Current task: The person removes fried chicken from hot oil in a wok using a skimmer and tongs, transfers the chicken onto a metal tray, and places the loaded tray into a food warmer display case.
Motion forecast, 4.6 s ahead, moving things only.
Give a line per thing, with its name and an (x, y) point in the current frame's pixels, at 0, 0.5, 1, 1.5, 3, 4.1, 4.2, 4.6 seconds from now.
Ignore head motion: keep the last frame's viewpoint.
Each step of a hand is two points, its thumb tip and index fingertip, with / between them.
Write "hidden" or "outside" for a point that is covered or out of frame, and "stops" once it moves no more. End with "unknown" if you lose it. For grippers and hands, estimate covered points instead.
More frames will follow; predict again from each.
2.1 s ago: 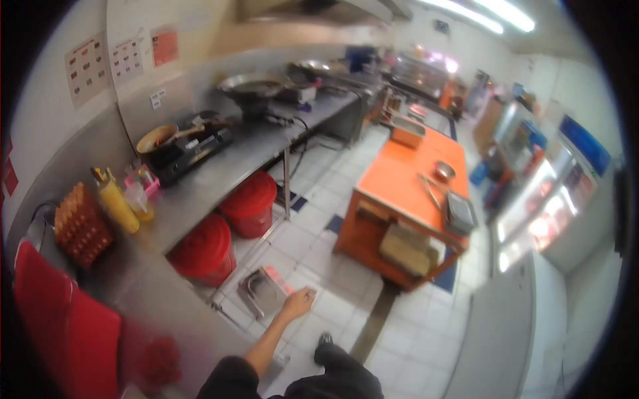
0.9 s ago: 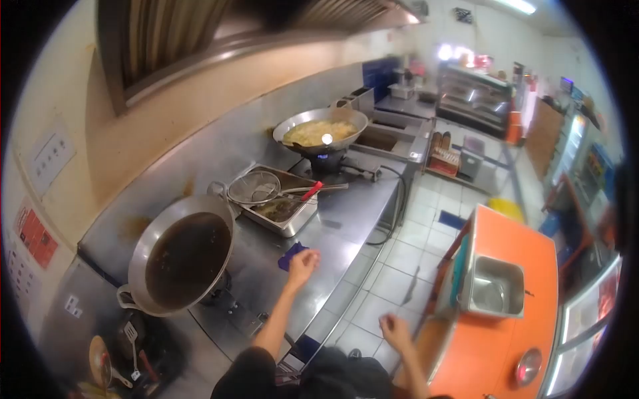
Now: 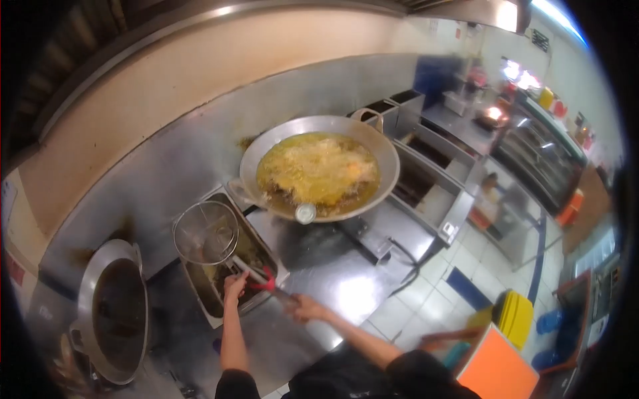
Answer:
small wire-handled mesh skimmer: (222, 249) (215, 150) (300, 210) (324, 155) (301, 175) (339, 179) (330, 171) (320, 167)
batch of fried chicken pieces: (319, 170) (319, 170) (319, 170) (308, 153) (338, 165) (327, 163) (321, 164) (319, 168)
left hand: (242, 270)/(242, 277) (230, 221)/(232, 219) (366, 183)/(365, 185) (315, 167)/(314, 168) (290, 179)/(292, 179) (362, 182)/(361, 180) (351, 175)/(350, 176) (317, 175)/(314, 174)
right hand: (283, 309)/(285, 303) (342, 296)/(335, 299) (415, 288)/(411, 290) (409, 279)/(405, 281) (406, 258)/(406, 263) stops

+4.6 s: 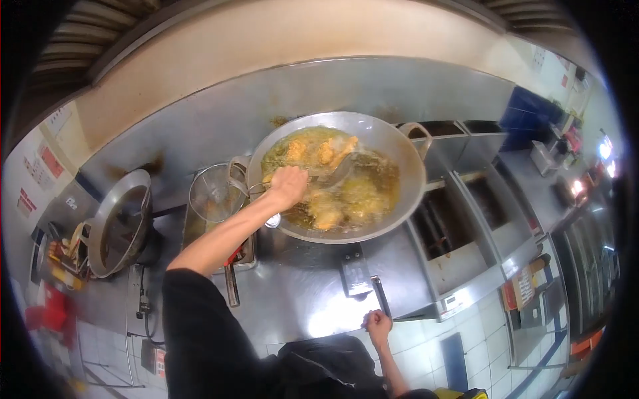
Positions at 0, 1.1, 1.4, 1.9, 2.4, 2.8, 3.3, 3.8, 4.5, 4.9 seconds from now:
large mesh strainer with steel handle: (223, 220) (223, 220) (223, 220) (212, 222) (194, 217) (207, 219) (201, 216) (168, 183) (404, 139) (415, 157)
small wire-handled mesh skimmer: (334, 174) (287, 169) (242, 186) (286, 189) (286, 189) (286, 189) (286, 189) (286, 189) (289, 186) (289, 170)
red-handled metal tongs: (233, 256) (217, 261) (227, 261) (231, 248) (231, 243) (234, 237) stops
left hand: (299, 185)/(299, 182) (225, 192)/(225, 189) (147, 222)/(145, 211) (199, 277)/(209, 275) (183, 284)/(192, 285) (202, 285)/(209, 287) (193, 293)/(188, 288) (175, 288)/(183, 290) (234, 239)/(229, 219) (235, 207)/(238, 195)
right hand: (371, 312)/(369, 316) (218, 272)/(218, 263) (217, 279)/(220, 272) (229, 272)/(232, 270) (222, 270)/(221, 260) (226, 245)/(219, 247) (234, 288)/(229, 292) (177, 302)/(183, 297) (420, 268)/(429, 247) (445, 254)/(454, 231)

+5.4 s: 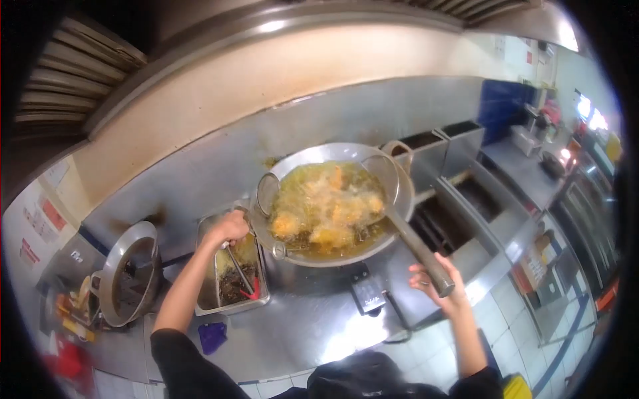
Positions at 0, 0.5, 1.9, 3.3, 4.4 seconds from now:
large mesh strainer with steel handle: (389, 209) (378, 220) (468, 215) (377, 219) (411, 212)
small wire-handled mesh skimmer: (267, 196) (301, 173) (306, 188) (322, 180) (290, 221)
batch of fried chicken pieces: (327, 209) (329, 209) (363, 208) (346, 197) (351, 208)
left hand: (240, 227)/(241, 227) (273, 206)/(280, 199) (288, 217)/(289, 219) (307, 237)/(306, 219) (261, 247)/(271, 239)
right hand: (439, 253)/(420, 254) (370, 316)/(374, 316) (458, 260)/(471, 271) (458, 235)/(449, 249) (500, 187)/(496, 208)

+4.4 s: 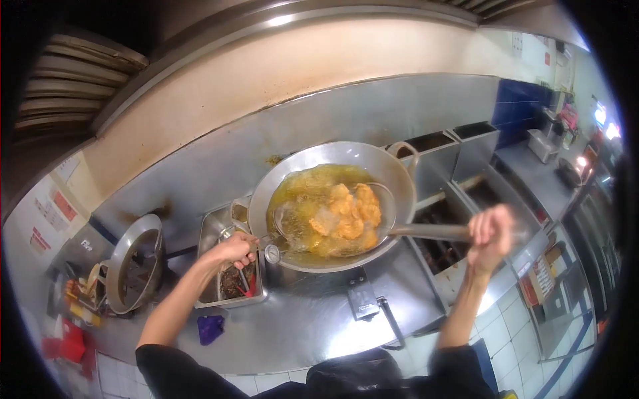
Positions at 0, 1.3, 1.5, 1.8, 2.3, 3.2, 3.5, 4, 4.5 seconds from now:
large mesh strainer with steel handle: (394, 230) (336, 240) (336, 233) (335, 231) (345, 239) (346, 236) (350, 235) (353, 229) (357, 235)
small wire-handled mesh skimmer: (288, 221) (290, 179) (267, 181) (296, 171) (324, 166) (332, 159) (336, 166) (292, 172) (308, 171)
batch of fried chicken pieces: (344, 214) (325, 203) (323, 196) (322, 192) (328, 201) (337, 196) (338, 198) (336, 191) (334, 197)
left hand: (248, 251)/(260, 242) (252, 231)/(257, 217) (239, 217)/(242, 204) (266, 201)/(271, 194) (281, 195)/(288, 188) (292, 181)/(300, 173) (285, 181)/(299, 176) (250, 195)/(259, 185) (269, 199)/(275, 195)
right hand: (502, 208)/(496, 231) (348, 302)/(352, 316) (351, 294)/(355, 309) (341, 295)/(344, 308) (358, 301)/(365, 319) (337, 300)/(344, 311) (344, 302)/(350, 312) (352, 296)/(359, 305) (370, 305)/(378, 317)

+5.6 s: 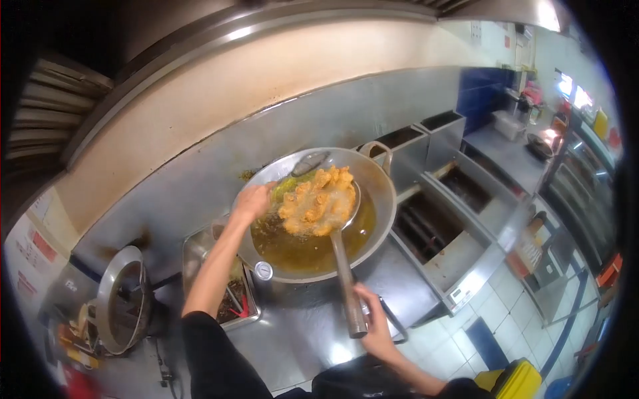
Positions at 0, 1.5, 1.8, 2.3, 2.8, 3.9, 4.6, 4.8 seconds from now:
large mesh strainer with steel handle: (335, 234) (365, 253) (338, 242) (333, 244) (332, 245) (327, 250) (342, 251) (342, 250)
small wire-handled mesh skimmer: (308, 164) (285, 140) (267, 152) (245, 183) (292, 231) (261, 235) (191, 253) (179, 294)
batch of fried chicken pieces: (318, 201) (362, 209) (316, 196) (312, 199) (312, 200) (312, 202) (317, 206) (318, 207)
left hand: (265, 191)/(272, 181) (221, 210)/(226, 197) (225, 213)/(228, 201) (214, 223)/(217, 214) (253, 245)/(263, 240) (216, 304)/(227, 291) (222, 344)/(220, 328) (205, 363)/(197, 353)
right hand: (347, 318)/(357, 294) (362, 351)/(352, 341) (372, 348)/(365, 342) (364, 353)/(358, 345) (358, 352)/(354, 344) (354, 357)/(351, 348) (376, 355)/(371, 345) (380, 354)/(374, 345)

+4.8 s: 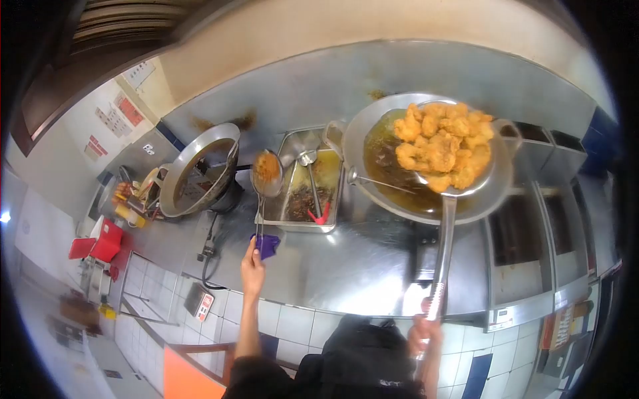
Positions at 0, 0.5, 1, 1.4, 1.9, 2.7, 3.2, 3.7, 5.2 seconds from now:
large mesh strainer with steel handle: (449, 198) (438, 194) (437, 193) (450, 197) (456, 198) (444, 194) (451, 199) (453, 199) (437, 195)
small wire-handled mesh skimmer: (267, 175) (269, 198) (330, 92) (396, 118) (412, 166) (358, 110) (399, 163) (427, 193) (273, 200)
batch of fried chicken pieces: (445, 145) (433, 140) (437, 139) (455, 140) (462, 142) (445, 139) (455, 142) (457, 142) (436, 142)
left hand: (256, 248)/(254, 236) (241, 244)/(244, 234) (282, 149)/(288, 139) (353, 127)/(356, 124) (381, 163)/(387, 156) (313, 146)/(316, 132) (354, 173)/(357, 162) (370, 201)/(377, 195) (246, 243)/(247, 236)
right hand: (424, 319)/(425, 308) (409, 313)/(413, 303) (392, 306)/(397, 297) (398, 310)/(401, 300) (402, 312)/(404, 301) (400, 309)/(403, 300) (403, 311)/(405, 300) (405, 313)/(406, 300) (401, 308)/(406, 297)

